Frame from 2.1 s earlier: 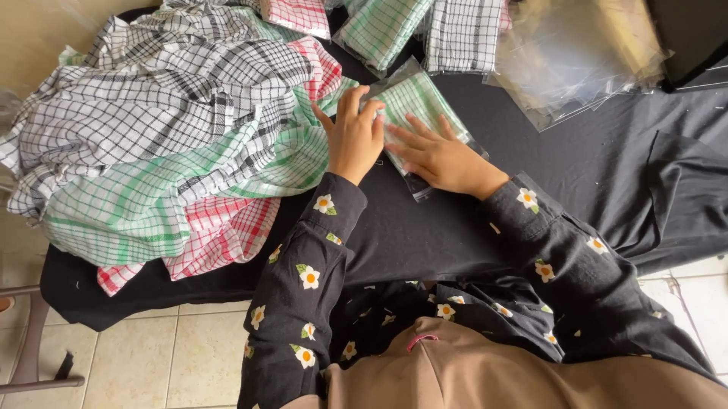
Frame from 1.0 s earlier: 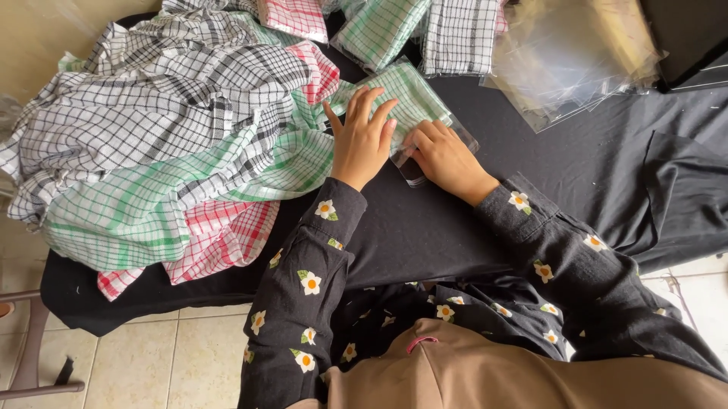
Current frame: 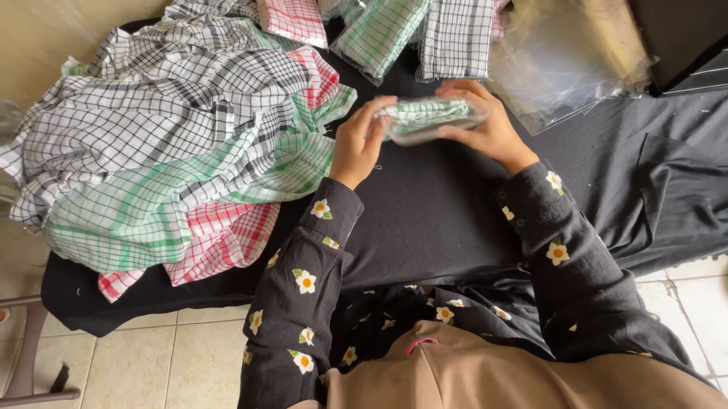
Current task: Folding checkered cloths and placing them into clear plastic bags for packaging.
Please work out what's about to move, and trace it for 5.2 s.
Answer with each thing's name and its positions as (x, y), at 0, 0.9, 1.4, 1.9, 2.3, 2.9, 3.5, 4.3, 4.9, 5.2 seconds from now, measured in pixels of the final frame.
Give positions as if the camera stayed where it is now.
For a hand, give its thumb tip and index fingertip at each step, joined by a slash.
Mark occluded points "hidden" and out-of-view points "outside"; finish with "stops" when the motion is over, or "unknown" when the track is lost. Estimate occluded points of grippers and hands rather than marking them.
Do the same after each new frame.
green checkered cloth in clear bag: (428, 117) (325, 4) stops
black and white checkered cloth: (155, 119) (155, 119) (153, 114) (165, 110) (226, 118) (304, 103) (408, 77) (413, 77) (397, 78) (387, 78)
left hand: (381, 119)/(394, 100) (334, 99)/(339, 75) (223, 106)/(213, 92) (313, 96)/(322, 90) (423, 153)/(433, 148) (361, 114)/(371, 97) (329, 117)/(327, 67) (374, 128)/(358, 101) (348, 111)/(332, 78) (417, 152)/(400, 100)
right hand: (439, 132)/(438, 95) (421, 121)/(417, 100) (435, 122)/(429, 112) (416, 129)/(409, 123) (437, 100)/(402, 112) (477, 67)/(469, 73) (552, 46)/(539, 43) (620, 50)/(576, 31) (468, 104)/(487, 112) (484, 85)/(452, 76)

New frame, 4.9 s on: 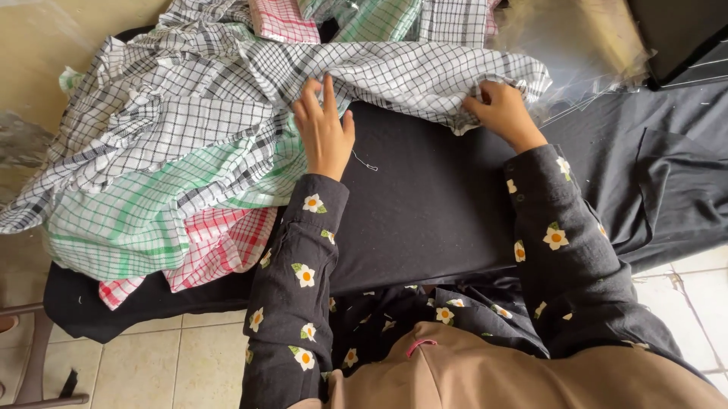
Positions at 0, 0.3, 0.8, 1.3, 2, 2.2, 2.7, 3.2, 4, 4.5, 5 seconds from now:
black and white checkered cloth: (392, 77) (381, 78) (384, 96) (401, 131) (397, 135) (412, 133) (409, 146) (403, 148) (389, 126) (419, 108) (419, 105)
left hand: (345, 112)/(328, 79) (415, 150)/(397, 99) (354, 116)/(365, 111) (318, 162)/(344, 152) (329, 185)/(357, 158) (338, 189)/(352, 183) (302, 96)/(281, 76) (323, 111)/(299, 96) (299, 103)/(301, 98) (321, 152)/(313, 98) (334, 158)/(316, 101)
right hand: (466, 101)/(485, 108) (480, 82)/(448, 73) (441, 148)/(434, 130) (528, 153)/(499, 142) (512, 82)/(503, 68) (515, 72)/(535, 50) (503, 66)/(520, 53) (475, 91)/(478, 94) (444, 118)/(466, 100) (574, 99)/(589, 68) (479, 77)/(478, 40)

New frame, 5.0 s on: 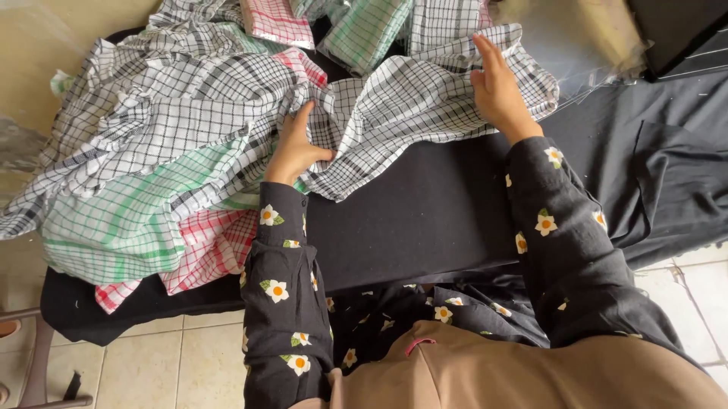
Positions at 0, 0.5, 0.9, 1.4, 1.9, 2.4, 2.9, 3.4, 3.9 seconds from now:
black and white checkered cloth: (415, 102) (423, 100) (422, 100) (417, 104) (425, 130) (421, 135) (456, 88) stops
left hand: (331, 157)/(311, 99) (326, 154)/(316, 98) (333, 147)/(310, 99) (366, 192)/(366, 173) (326, 112)/(322, 119) (306, 117)/(317, 93) (330, 123)/(332, 102) (353, 122)/(357, 122) (360, 110)/(356, 110)
right hand: (476, 71)/(474, 34) (563, 78)/(567, 56) (530, 96)/(551, 63) (532, 90)/(558, 77) (567, 69)/(580, 82) (519, 85)/(524, 65) (556, 67)/(582, 43) (558, 88)/(585, 69) (613, 87)/(599, 55)

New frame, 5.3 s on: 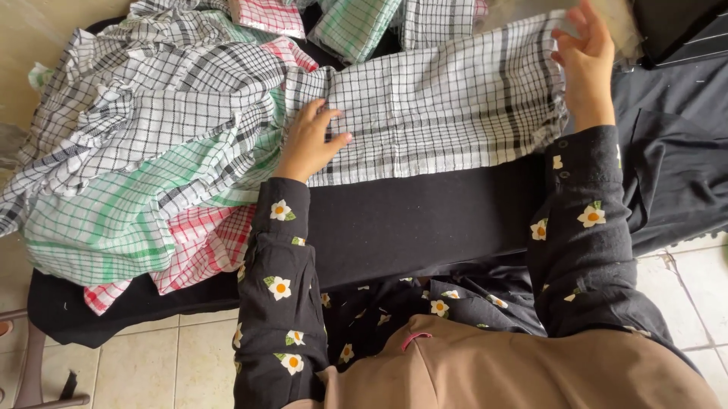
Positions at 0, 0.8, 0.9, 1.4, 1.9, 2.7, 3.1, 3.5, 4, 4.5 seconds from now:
black and white checkered cloth: (427, 111) (424, 112) (422, 112) (426, 112) (427, 111) (423, 108) (425, 122) (427, 124) (433, 115) (466, 109)
left hand: (350, 135)/(340, 112) (327, 106)/(304, 87) (312, 97)/(299, 84) (321, 108)/(311, 91) (311, 99)/(281, 81) (275, 94)/(282, 89) (307, 153)/(298, 141) (298, 119)/(286, 113) (304, 112)/(293, 104) (420, 147)/(400, 85)
right hand: (566, 39)/(584, 2) (525, 93)/(542, 62) (538, 106)/(557, 77) (556, 132)/(578, 138) (524, 65)/(562, 39) (560, 57)/(579, 52) (551, 104)/(557, 114) (550, 67)/(569, 81) (366, 128)/(366, 90) (443, 84)/(444, 55)

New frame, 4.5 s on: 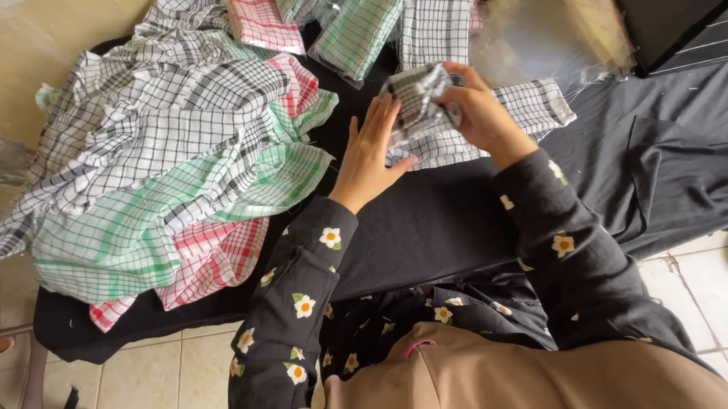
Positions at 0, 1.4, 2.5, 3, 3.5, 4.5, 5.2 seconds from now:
black and white checkered cloth: (461, 123) (468, 122) (443, 123) (450, 135) (448, 133) (448, 133) (442, 135)
clear plastic bag: hidden hidden hidden (522, 39) (358, 91) (370, 88) (348, 98)
left hand: (417, 159)/(396, 101) (401, 148)/(425, 135) (419, 154)/(419, 131) (407, 142)/(411, 126) (352, 109)/(351, 98) (353, 110)/(314, 82) (345, 116)/(331, 103)
right hand: (438, 98)/(438, 70) (411, 156)/(396, 112) (537, 64)/(558, 42) (523, 39)/(527, 26) (359, 116)/(341, 111) (409, 87)/(418, 88) (435, 142)/(408, 132)

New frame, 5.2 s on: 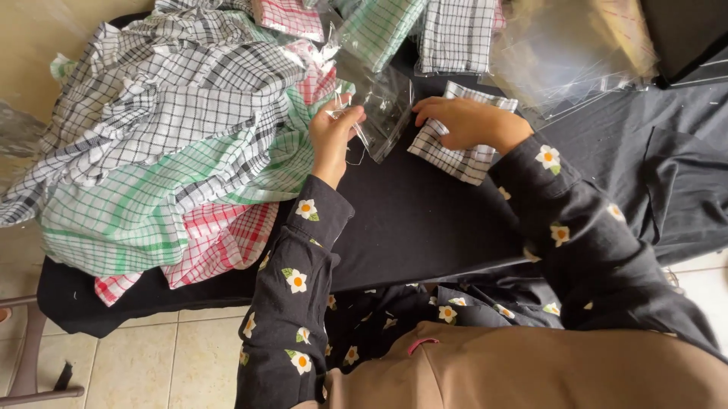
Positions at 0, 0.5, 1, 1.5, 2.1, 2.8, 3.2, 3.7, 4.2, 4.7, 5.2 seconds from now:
black and white checkered cloth: (462, 134) (443, 119) (420, 130) (414, 131) (406, 153) (406, 145) (403, 144) (401, 138) (381, 125) (388, 102) (407, 105)
clear plastic bag: (366, 91) (358, 91) (351, 86) (360, 62) (383, 55) (385, 56) (383, 55) (381, 78) (359, 84) (368, 76) (374, 80)
left hand: (362, 109)/(348, 95) (353, 101)/(352, 98) (336, 89)/(331, 90) (340, 93)/(336, 102) (367, 108)/(359, 62) (379, 118)/(370, 69) (373, 126)/(364, 65) (381, 127)/(377, 75) (352, 111)/(343, 94) (358, 113)/(337, 67) (368, 106)/(372, 73)
right hand: (452, 142)/(424, 129) (440, 117)/(439, 96) (430, 99)/(417, 105) (425, 97)/(408, 106) (402, 120)/(388, 130) (404, 109)/(399, 118) (406, 104)/(395, 115) (409, 101)/(404, 119) (395, 119)/(412, 112) (386, 138)/(383, 87) (426, 95)/(391, 94)

